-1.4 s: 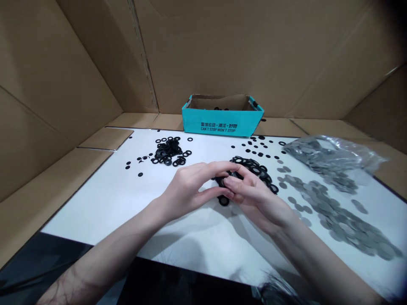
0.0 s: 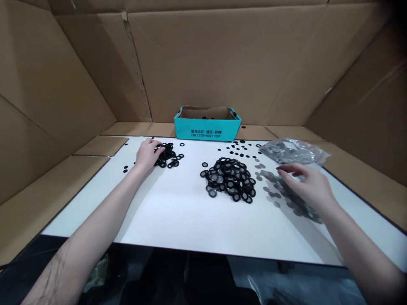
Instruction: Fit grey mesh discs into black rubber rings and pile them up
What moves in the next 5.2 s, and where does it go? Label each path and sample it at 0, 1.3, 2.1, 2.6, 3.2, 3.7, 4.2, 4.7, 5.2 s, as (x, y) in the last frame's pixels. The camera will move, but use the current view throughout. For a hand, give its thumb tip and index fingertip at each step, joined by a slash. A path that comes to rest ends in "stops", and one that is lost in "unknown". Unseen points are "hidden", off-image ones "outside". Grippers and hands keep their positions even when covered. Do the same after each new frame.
black rubber ring: hidden (194, 153) (206, 174) (209, 173) (208, 175) (208, 176) (207, 178) (208, 178) (210, 175)
grey mesh disc: hidden (242, 160) (209, 175) (209, 173) (209, 175) (209, 176) (208, 178) (208, 178) (210, 175)
left hand: (163, 147)/(163, 146) (196, 156)/(195, 146) (208, 171)/(212, 162) (208, 173)/(212, 164) (210, 174)/(210, 164) (210, 177)/(209, 163) (209, 181)/(211, 170) (211, 177)/(209, 163) (211, 176)/(210, 164)
right hand: (278, 170)/(277, 172) (236, 160)/(242, 157) (204, 175)/(212, 168) (208, 175)/(214, 169) (207, 178)/(218, 168) (210, 179)/(221, 169) (209, 179)/(218, 171) (209, 179)/(217, 169) (211, 177)/(216, 170)

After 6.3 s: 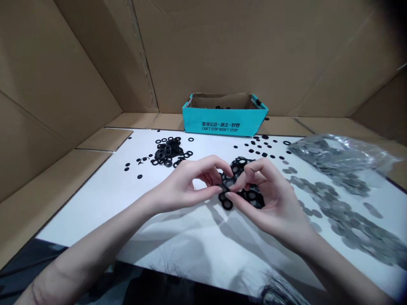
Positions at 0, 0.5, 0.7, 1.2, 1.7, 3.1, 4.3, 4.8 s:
left hand: (223, 191)/(231, 181) (226, 191)/(229, 180) (223, 194)/(228, 184) (224, 195)/(228, 185) (225, 197)/(229, 187) (224, 190)/(230, 172) (223, 190)/(228, 182) (219, 193)/(230, 183)

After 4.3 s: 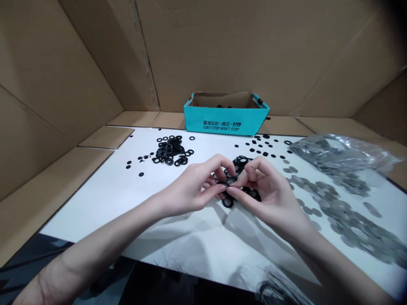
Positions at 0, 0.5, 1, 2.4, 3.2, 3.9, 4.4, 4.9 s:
black rubber ring: (225, 186) (221, 187) (223, 188) (233, 185) (232, 185) (228, 181) (232, 180) (228, 181)
grey mesh disc: (225, 186) (221, 187) (223, 188) (233, 185) (232, 185) (228, 181) (232, 180) (228, 181)
left hand: (224, 187)/(230, 180) (220, 190)/(231, 181) (219, 193)/(228, 190) (239, 196)/(247, 171) (234, 192)/(250, 173) (223, 183)/(239, 168) (234, 193)/(247, 166) (236, 191)/(251, 163)
right hand: (230, 184)/(251, 183) (229, 187)/(242, 183) (229, 187)/(252, 187) (236, 179)/(248, 177) (232, 183)/(246, 175) (232, 181)/(249, 176) (233, 180)/(250, 172) (238, 175)/(244, 173)

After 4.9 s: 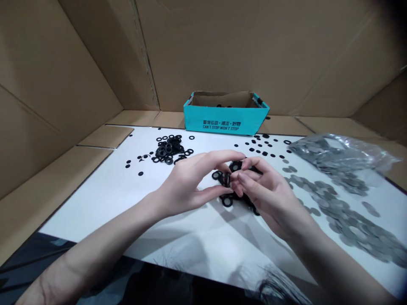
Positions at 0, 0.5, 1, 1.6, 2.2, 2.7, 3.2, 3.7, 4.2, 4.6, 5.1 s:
black rubber ring: hidden hidden hidden hidden (171, 147) (207, 159) (219, 176) (218, 173) (222, 176) (223, 176) (221, 181)
grey mesh disc: hidden hidden hidden hidden (316, 183) (274, 168) (223, 179) (223, 173) (225, 175) (225, 176) (222, 181)
left hand: (235, 190)/(250, 162) (230, 181)/(258, 170) (171, 148)/(173, 140) (168, 152)/(170, 149) (170, 148)/(171, 147) (209, 163)/(205, 155) (223, 185)/(221, 167) (221, 179)/(224, 162) (225, 182)/(225, 167) (227, 179)/(223, 160) (220, 183)/(227, 171)
right hand: (237, 174)/(243, 172) (222, 183)/(245, 168) (254, 171)/(252, 164) (302, 180)/(302, 176) (319, 183)/(317, 182) (273, 168)/(283, 160) (220, 177)/(232, 172) (219, 174)/(230, 167) (224, 179)/(230, 174) (224, 180)/(233, 172) (225, 182)/(241, 176)

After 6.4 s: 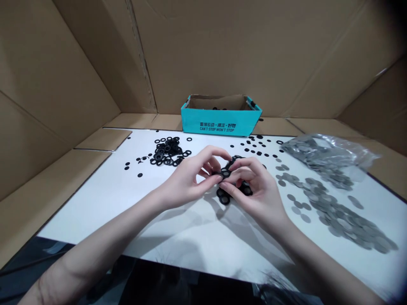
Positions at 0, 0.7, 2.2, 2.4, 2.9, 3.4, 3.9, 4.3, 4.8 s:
left hand: (220, 178)/(229, 164) (215, 185)/(227, 175) (221, 182)/(227, 179) (215, 185)/(229, 182) (220, 181)/(228, 171) (219, 184)/(228, 173) (218, 183)/(230, 176) (232, 191)/(238, 167) (223, 184)/(242, 169)
right hand: (223, 180)/(233, 172) (226, 182)/(243, 178) (228, 183)/(242, 182) (227, 182)/(238, 183) (225, 181)/(235, 178) (225, 182)/(239, 181) (228, 181)/(242, 179) (229, 178)/(243, 173) (230, 180)/(237, 172)

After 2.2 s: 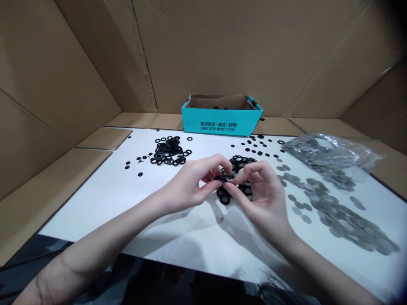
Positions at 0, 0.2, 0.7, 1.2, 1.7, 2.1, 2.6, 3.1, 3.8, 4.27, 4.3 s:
left hand: (221, 182)/(228, 179) (215, 184)/(229, 182) (220, 181)/(228, 171) (219, 184)/(228, 173) (218, 183)/(230, 176) (232, 191)/(238, 167) (223, 184)/(242, 170) (230, 187)/(242, 159) (227, 186)/(241, 162) (209, 165)/(211, 145) (201, 159)/(203, 143)
right hand: (229, 183)/(243, 182) (228, 182)/(239, 183) (225, 180)/(235, 177) (226, 182)/(240, 181) (228, 181)/(242, 179) (229, 178)/(243, 173) (230, 180)/(238, 172) (230, 180)/(237, 170) (231, 174)/(237, 171) (241, 173)/(255, 162) (247, 170)/(258, 160)

